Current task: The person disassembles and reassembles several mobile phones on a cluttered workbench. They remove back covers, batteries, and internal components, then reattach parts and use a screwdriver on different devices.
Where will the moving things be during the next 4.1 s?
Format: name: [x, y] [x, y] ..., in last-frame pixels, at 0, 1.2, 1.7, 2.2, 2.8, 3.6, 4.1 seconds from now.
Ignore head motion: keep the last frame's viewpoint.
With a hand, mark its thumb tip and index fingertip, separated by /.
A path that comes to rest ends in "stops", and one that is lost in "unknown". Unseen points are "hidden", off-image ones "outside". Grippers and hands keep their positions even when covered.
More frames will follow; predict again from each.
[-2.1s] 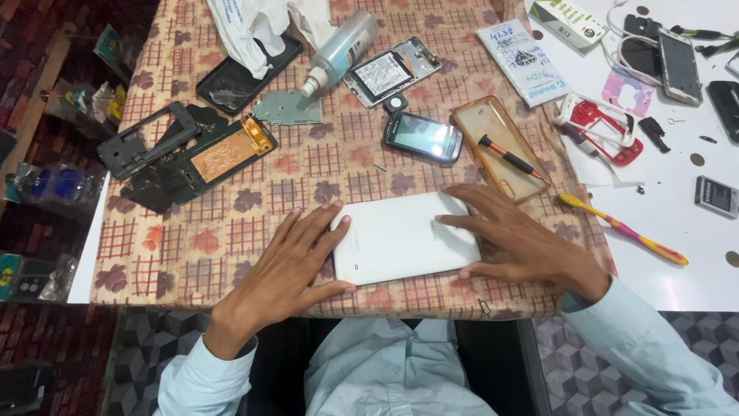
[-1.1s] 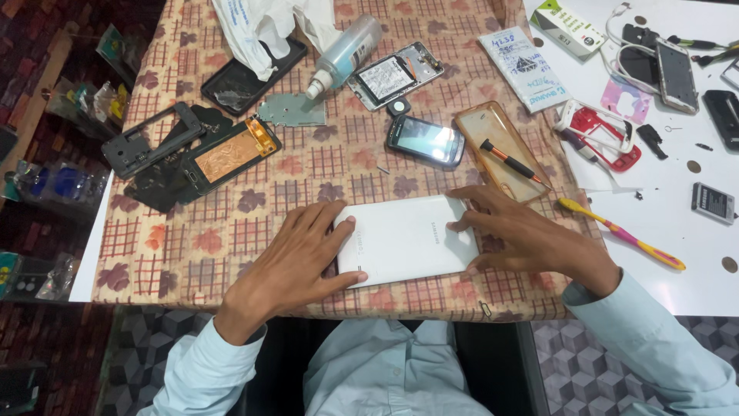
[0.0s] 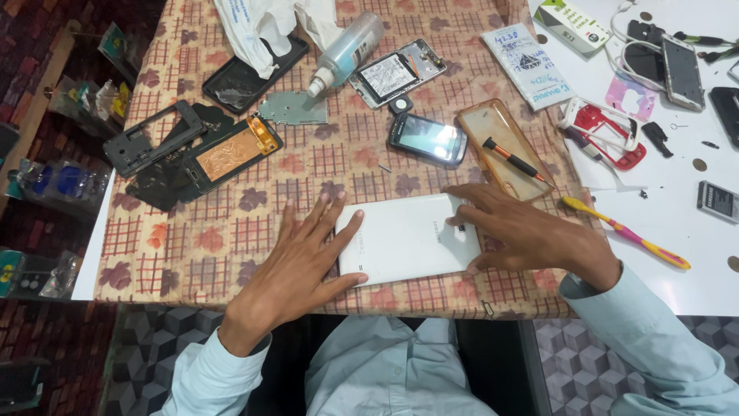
left hand: [366, 279]/[360, 211] [385, 295]/[388, 208] [395, 289]/[402, 214] [393, 292]/[402, 214] [394, 296]/[406, 210] [392, 295]/[395, 206] [394, 290]/[395, 215]
right hand: [477, 271]/[449, 219] [474, 277]/[433, 214] [470, 279]/[436, 215] [473, 280]/[438, 216] [479, 286]/[436, 212] [471, 279]/[430, 212] [484, 271]/[449, 214]

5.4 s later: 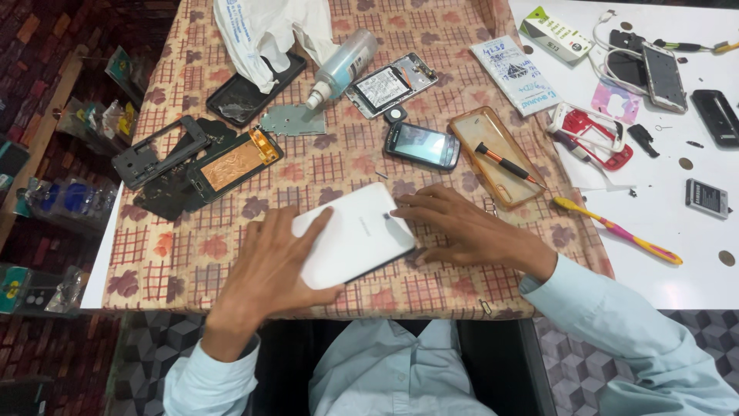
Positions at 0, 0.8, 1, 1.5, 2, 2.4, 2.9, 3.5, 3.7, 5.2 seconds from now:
white Samsung tablet: [346, 238] [257, 203] [255, 198] [256, 199] [250, 203] stops
white phone back housing: [390, 86] [390, 86] [390, 86] [390, 86] [390, 86] [381, 86] [381, 87] [427, 118] [425, 200] [425, 244]
metal plate with Nokia battery: [387, 87] [387, 87] [387, 87] [387, 87] [387, 87] [378, 87] [376, 89] [419, 116] [417, 199] [423, 242]
left hand: [336, 296]/[323, 209] [259, 254]/[228, 186] [260, 247]/[228, 182] [269, 247]/[233, 194] [268, 241]/[229, 191] [265, 241]/[236, 188] [264, 239]/[234, 189] [264, 239]/[233, 189] [263, 242]/[231, 186] [396, 279]/[397, 235]
right hand: [421, 266]/[396, 211] [420, 263]/[398, 226] [419, 263]/[397, 226] [420, 262]/[396, 225] [429, 244]/[398, 198] [414, 93]/[388, 49] [409, 107]/[380, 68] [456, 151]/[437, 92] [453, 226]/[432, 158] [476, 250]/[471, 227]

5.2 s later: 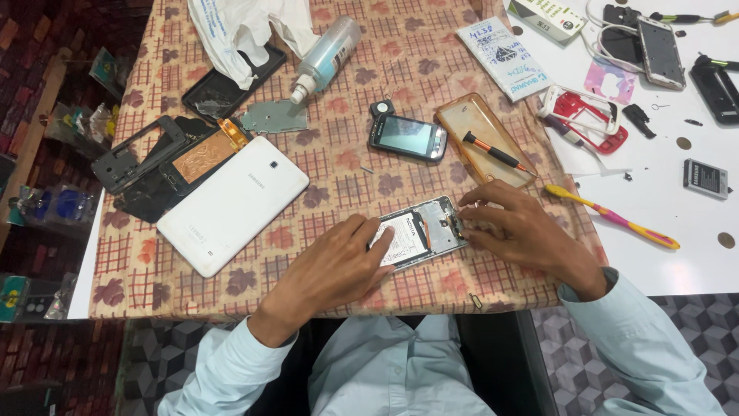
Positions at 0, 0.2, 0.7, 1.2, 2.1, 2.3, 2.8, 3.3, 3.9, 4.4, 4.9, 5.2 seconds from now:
white phone back housing: [413, 236] [413, 235] [412, 241] [410, 236] [405, 231] [412, 242] [423, 245] [407, 219] [391, 219] stops
metal plate with Nokia battery: [409, 236] [408, 234] [406, 226] [401, 205] [293, 183] [287, 184] [288, 186] [279, 182] [295, 184] [361, 200] [378, 212] [381, 213]
left hand: [385, 273]/[385, 227] [375, 274]/[385, 231] [356, 260]/[394, 220] [374, 226]/[383, 200] [273, 207]/[274, 193] [266, 208]/[269, 193] [265, 211]/[267, 196] [259, 208]/[260, 193] [274, 214]/[273, 197] [326, 221]/[329, 198] [339, 235]/[362, 212] [343, 240]/[366, 214]
right hand: [467, 240]/[461, 217] [468, 238]/[460, 217] [469, 246]/[444, 223] [436, 199]/[426, 191] [433, 257]/[411, 194] [428, 239]/[426, 221] [444, 254]/[448, 250] [410, 211]/[401, 176] [402, 220]/[388, 188] [432, 167]/[424, 152] [402, 240]/[380, 206] [402, 245]/[383, 205]

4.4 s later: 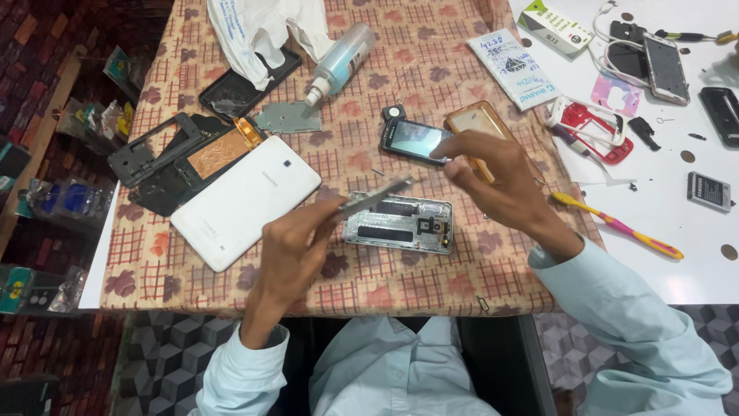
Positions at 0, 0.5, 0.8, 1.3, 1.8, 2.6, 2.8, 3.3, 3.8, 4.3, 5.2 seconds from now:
metal plate with Nokia battery: [372, 199] [388, 212] [391, 213] [393, 216] [394, 222] [394, 224] [393, 225] [391, 226] [392, 226] [389, 231] [386, 232]
left hand: [336, 219]/[340, 196] [348, 233]/[372, 211] [351, 239]/[376, 213] [366, 264]/[353, 208] [367, 258]/[352, 210] [369, 260]/[359, 214] [363, 253]/[359, 210] [367, 253]/[360, 203] [364, 246]/[360, 211] [377, 252]/[365, 213] [380, 260]/[368, 213]
right hand: [443, 169]/[434, 154] [411, 239]/[389, 206] [410, 245]/[392, 205] [411, 249]/[403, 207] [447, 242]/[447, 201] [431, 271]/[435, 217] [430, 267]/[433, 215] [426, 268]/[429, 217] [421, 266]/[420, 218] [420, 263]/[417, 222] [407, 270]/[396, 228]

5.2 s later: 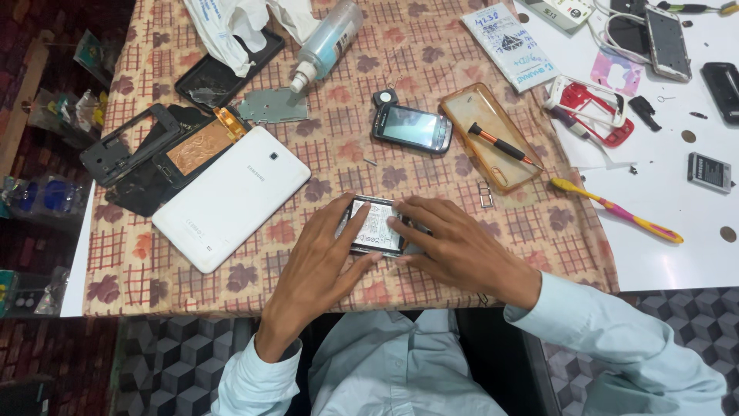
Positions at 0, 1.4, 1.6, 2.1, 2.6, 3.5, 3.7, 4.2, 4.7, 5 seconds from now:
small metal button strip: hidden hidden hidden hidden hidden hidden [452, 226] [448, 202] stops
left hand: [376, 256]/[363, 207] [371, 260]/[362, 212] [372, 259]/[362, 212] [368, 268]/[361, 219] [362, 269]/[356, 220] stops
right hand: [404, 264]/[393, 222] [420, 275]/[411, 223] [421, 276]/[413, 230] [471, 319]/[472, 297] [436, 347]/[416, 337] [472, 277]/[467, 269] [463, 224]/[451, 213] [454, 207]/[449, 201] [463, 232]/[451, 217] [442, 251]/[447, 229]

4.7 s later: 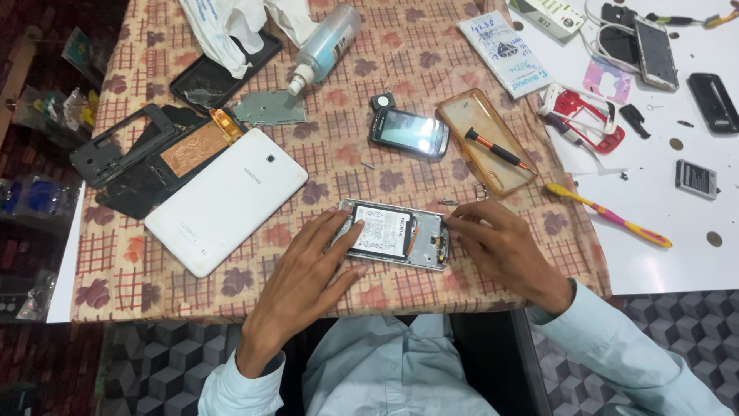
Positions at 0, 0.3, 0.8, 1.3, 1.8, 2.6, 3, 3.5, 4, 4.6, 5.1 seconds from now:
left hand: [359, 272]/[356, 222] [361, 272]/[354, 222] [363, 269]/[355, 219] [362, 270]/[356, 223] [362, 268]/[356, 222] [357, 260]/[357, 224] [358, 258]/[358, 227] [354, 256]/[361, 226] [359, 257]/[360, 227] [359, 259]/[348, 212] [359, 259]/[349, 208]
right hand: [462, 237]/[450, 222] [442, 257]/[446, 234] [446, 248]/[452, 230] [447, 282]/[447, 265] [438, 276]/[428, 238] [422, 267]/[406, 230] [421, 267]/[407, 226] [401, 268]/[387, 219] [447, 243]/[439, 221] [436, 255]/[433, 224] [432, 257]/[431, 213]

